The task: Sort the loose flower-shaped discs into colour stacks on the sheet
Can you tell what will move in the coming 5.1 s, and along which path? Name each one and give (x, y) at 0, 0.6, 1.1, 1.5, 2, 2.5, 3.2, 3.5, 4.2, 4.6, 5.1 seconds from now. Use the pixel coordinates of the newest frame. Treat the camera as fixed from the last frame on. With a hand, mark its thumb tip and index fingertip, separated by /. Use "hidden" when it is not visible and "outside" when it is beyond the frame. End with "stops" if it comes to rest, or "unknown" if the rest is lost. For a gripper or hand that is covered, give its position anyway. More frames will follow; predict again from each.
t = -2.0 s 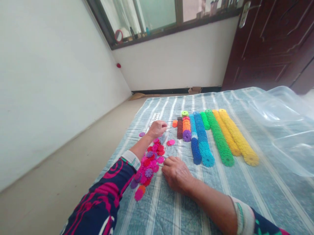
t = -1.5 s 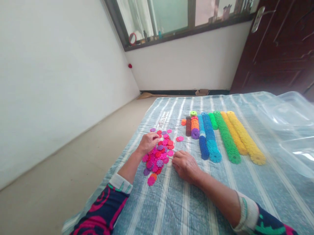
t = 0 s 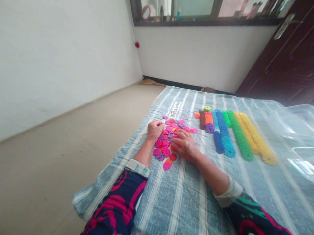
orange flower-shaped disc: (173, 149) (173, 149) (176, 146) (178, 145) (185, 138) (199, 116) (195, 115) (195, 114) (196, 113) (196, 113) hidden
orange flower-shaped disc: hidden hidden hidden (167, 126) (168, 122) (168, 121) (168, 122) (168, 122) (171, 124) (171, 124) (196, 114)
left hand: (163, 125)/(164, 126) (170, 128)/(168, 126) (170, 128)/(170, 129) (169, 127)/(168, 129) (167, 124)/(166, 129) (167, 123)/(166, 129) (167, 124)/(167, 128) (167, 125)/(168, 127) (170, 125)/(169, 127) stops
right hand: (172, 143)/(171, 142) (174, 144)/(173, 143) (172, 150)/(174, 146) (173, 149)/(175, 147) (176, 138)/(177, 140) (197, 115)/(197, 119) (195, 113)/(194, 116) (196, 112)/(194, 115) (170, 125)/(168, 126) (171, 125)/(169, 126) (198, 113)/(195, 115)

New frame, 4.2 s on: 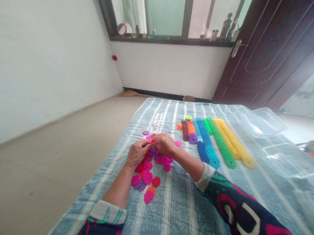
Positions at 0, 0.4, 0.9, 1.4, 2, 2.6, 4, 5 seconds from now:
orange flower-shaped disc: (153, 143) (153, 143) (179, 127) (180, 127) (180, 128) (180, 128) hidden hidden
orange flower-shaped disc: hidden hidden hidden hidden hidden (144, 174) (180, 127) (180, 127)
right hand: (153, 143)/(152, 145) (155, 143)/(153, 144) (182, 125)/(180, 127) (183, 126)/(181, 128) (161, 157)/(163, 160) (154, 165)/(154, 162) (184, 127)/(182, 130) (181, 131)/(180, 132)

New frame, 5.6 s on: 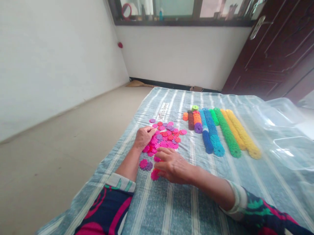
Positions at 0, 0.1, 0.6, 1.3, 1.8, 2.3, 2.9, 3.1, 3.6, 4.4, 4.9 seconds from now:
orange flower-shaped disc: hidden hidden hidden (162, 165) (185, 117) stops
right hand: (155, 175)/(158, 172) (153, 179)/(157, 172) (153, 181)/(159, 169) (158, 167)/(164, 165) (185, 118)/(189, 121) (184, 117)/(187, 118) (182, 122)/(182, 123) (171, 134)/(173, 136) (152, 165)/(150, 156) (165, 149)/(166, 146) (169, 144)/(170, 140)

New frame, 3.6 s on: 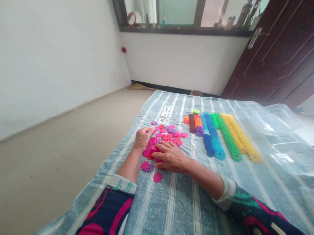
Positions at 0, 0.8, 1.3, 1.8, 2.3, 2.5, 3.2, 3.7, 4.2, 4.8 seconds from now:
left hand: (155, 128)/(154, 134) (156, 129)/(153, 136) (155, 131)/(155, 136) (155, 132)/(155, 135) (156, 132)/(156, 136) (156, 132)/(156, 136) (157, 133)/(156, 136) (156, 132)/(155, 137) (151, 131)/(152, 130) (156, 139)/(151, 141)
right hand: (154, 168)/(152, 158) (167, 151)/(168, 148) (171, 146)/(172, 142) (168, 145)/(166, 140) (166, 166)/(167, 164) (162, 176)/(162, 171) (158, 182)/(160, 176) (160, 179)/(163, 180) stops

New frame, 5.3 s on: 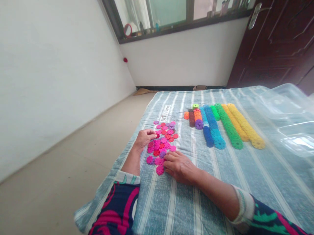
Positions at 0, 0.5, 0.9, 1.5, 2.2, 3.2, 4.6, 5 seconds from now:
red flower-shaped disc: (158, 135) (157, 133) (155, 133) (157, 132) (172, 140) (176, 143) stops
left hand: (158, 136)/(156, 135) (156, 132)/(155, 132) (154, 132)/(153, 133) (157, 132)/(157, 133) (173, 139)/(172, 140) (178, 144)/(177, 144) (175, 142)/(175, 141) (174, 142)/(175, 141)
right hand: (164, 171)/(167, 170) (164, 170)/(167, 170) (164, 171)/(167, 170) (165, 170)/(167, 171) (175, 148)/(173, 144) (176, 145)/(176, 142) (176, 143)/(172, 143) (176, 142)/(172, 143)

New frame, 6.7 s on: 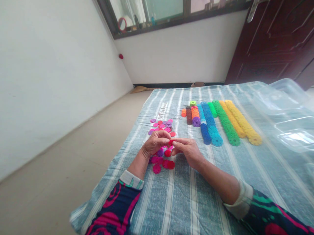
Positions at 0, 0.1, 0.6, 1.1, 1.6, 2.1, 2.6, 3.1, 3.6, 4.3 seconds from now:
red flower-shaped disc: (171, 142) (171, 142) (171, 143) (171, 143) (171, 142) (174, 140) (182, 134) (182, 134) (182, 135) (181, 136)
left hand: (170, 142)/(170, 140) (170, 142)/(170, 140) (170, 142)/(170, 140) (169, 142)/(170, 140) (170, 142)/(170, 139) (167, 135)/(166, 134) (157, 130)/(159, 130) (154, 130)/(155, 130) stops
right hand: (171, 142)/(168, 142) (172, 142)/(168, 142) (171, 142)/(168, 142) (172, 142)/(168, 142) (172, 142)/(168, 141) (174, 139)/(172, 140) (182, 132)/(181, 134) (183, 131)/(182, 133) (181, 132)/(180, 133) (180, 134)/(180, 136)

